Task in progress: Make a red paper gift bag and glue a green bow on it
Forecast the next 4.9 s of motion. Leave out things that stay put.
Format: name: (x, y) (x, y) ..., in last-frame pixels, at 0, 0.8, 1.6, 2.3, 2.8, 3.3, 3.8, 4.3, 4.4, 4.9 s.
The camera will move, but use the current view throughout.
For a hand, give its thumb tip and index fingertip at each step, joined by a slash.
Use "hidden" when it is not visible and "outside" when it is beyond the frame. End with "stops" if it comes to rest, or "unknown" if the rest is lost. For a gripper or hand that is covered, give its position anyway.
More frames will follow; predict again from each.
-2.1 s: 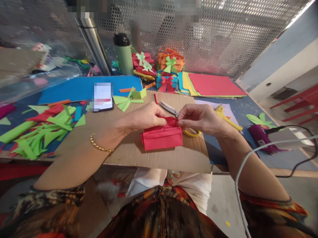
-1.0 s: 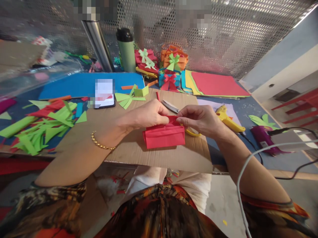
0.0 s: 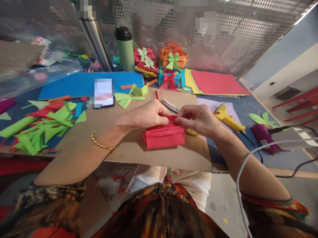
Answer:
red paper gift bag: (164, 135) (160, 134) (161, 137) (161, 133) (160, 134) (162, 132) (168, 116) (176, 101) (176, 101) (173, 101)
left hand: (167, 124)/(162, 129) (170, 122)/(166, 128) (174, 126)/(162, 129) (169, 122)/(169, 127) (173, 122)/(158, 127) (172, 124)/(172, 121) (168, 97)/(167, 99) (174, 110)/(170, 100) (174, 107)/(167, 101) (173, 102)/(169, 99)
right hand: (170, 121)/(180, 123) (173, 113)/(177, 121) (171, 123)/(178, 127) (171, 120)/(177, 126) (171, 122)/(176, 128) (172, 121)/(175, 123) (179, 108)/(181, 112) (191, 95)/(191, 99) (190, 95)/(190, 100) (190, 99)/(187, 103)

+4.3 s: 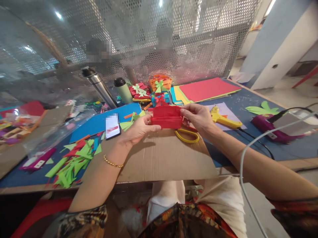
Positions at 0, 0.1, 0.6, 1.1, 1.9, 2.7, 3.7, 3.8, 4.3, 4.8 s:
red paper gift bag: (166, 118) (166, 117) (164, 119) (166, 123) (170, 129) (174, 136) (170, 131) (168, 129) (164, 120) (164, 120)
left hand: (163, 126)/(163, 118) (164, 123)/(161, 119) (162, 120)/(161, 117) (167, 124)/(165, 122) (173, 132)/(171, 128) (174, 141)/(175, 141) (171, 129)/(170, 125) (170, 127)/(169, 124) (165, 119)/(163, 115) (165, 120)/(164, 117)
right hand: (177, 110)/(180, 112) (175, 111)/(179, 113) (175, 114)/(176, 117) (172, 120)/(172, 115) (178, 106)/(175, 120) (171, 122)/(180, 128) (172, 120)/(174, 127) (173, 118)/(176, 126) (171, 123)/(171, 119) (171, 122)/(176, 121)

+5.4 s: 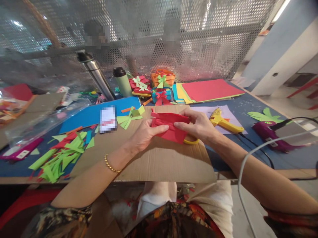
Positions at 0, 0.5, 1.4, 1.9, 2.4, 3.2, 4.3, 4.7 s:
red paper gift bag: (170, 127) (169, 126) (171, 129) (171, 130) (172, 134) (165, 124) (171, 133) (172, 139)
left hand: (172, 126)/(172, 123) (169, 124)/(168, 120) (173, 129)/(171, 123) (175, 129)/(172, 123) (174, 133)/(172, 124) (160, 117)/(164, 106) (169, 122)/(171, 120) (174, 129)/(175, 128)
right hand: (173, 124)/(177, 122) (172, 125)/(174, 121) (176, 121)/(173, 123) (174, 123)/(178, 126) (174, 128)/(174, 129) (179, 110)/(177, 114) (173, 117)/(168, 119) (175, 119)/(176, 124)

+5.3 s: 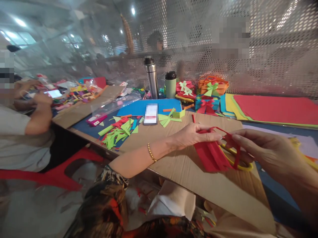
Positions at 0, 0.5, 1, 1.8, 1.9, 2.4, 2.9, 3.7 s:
red paper gift bag: (211, 153) (210, 152) (210, 151) (207, 143) (208, 142) (210, 143) (215, 145) (216, 140)
left hand: (229, 137)/(221, 142) (221, 134)/(220, 136) (221, 132)/(220, 127) (215, 122)/(210, 124) (215, 122)/(211, 123) (213, 120)/(212, 123) (215, 120)/(212, 112) (212, 119)/(211, 124)
right hand: (230, 135)/(226, 144) (231, 134)/(232, 147) (228, 134)/(228, 142) (224, 135)/(222, 146) (224, 135)/(225, 147) (232, 130)/(225, 139) (217, 160)/(216, 146) (222, 148)/(220, 151)

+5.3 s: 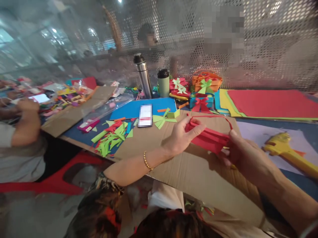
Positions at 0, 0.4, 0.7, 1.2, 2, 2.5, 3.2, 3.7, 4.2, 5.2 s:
red paper gift bag: (209, 139) (211, 141) (212, 139) (210, 139) (211, 142) (212, 143) (212, 142) (214, 142) (211, 138) (209, 128)
left hand: (210, 124)/(201, 128) (216, 128)/(208, 134) (212, 124)/(207, 130) (210, 131)/(207, 135) (209, 133)/(204, 137) (209, 139)/(203, 143) (207, 136)/(206, 139) (208, 135)/(204, 139) (206, 131)/(205, 135) (210, 125)/(205, 122)
right hand: (226, 130)/(220, 149) (218, 137)/(219, 145) (218, 135)/(219, 143) (215, 135)/(220, 147) (212, 139)/(222, 154) (211, 141)/(217, 149) (213, 140)/(221, 153) (213, 138)/(222, 152) (217, 133)/(224, 150) (229, 126)/(224, 124)

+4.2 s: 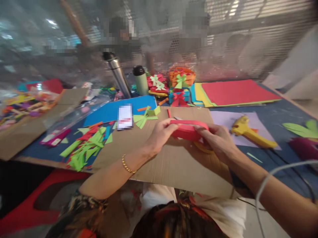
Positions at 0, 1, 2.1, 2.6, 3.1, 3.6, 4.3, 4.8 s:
red paper gift bag: (188, 131) (185, 122) (185, 122) (183, 123) (185, 123) (186, 120) (188, 118) (190, 116)
left hand: (183, 126)/(183, 129) (184, 119)/(182, 117) (178, 114)/(176, 115) (177, 115)/(175, 116) (186, 125)/(181, 115) (183, 121)/(178, 112) (182, 125)/(181, 112) (176, 116)/(182, 115)
right hand: (192, 126)/(201, 140) (201, 118)/(198, 117) (206, 114)/(202, 111) (197, 121)/(192, 117) (198, 121)/(193, 118) (208, 113)/(204, 106) (194, 123)/(196, 121) (196, 122)/(199, 120)

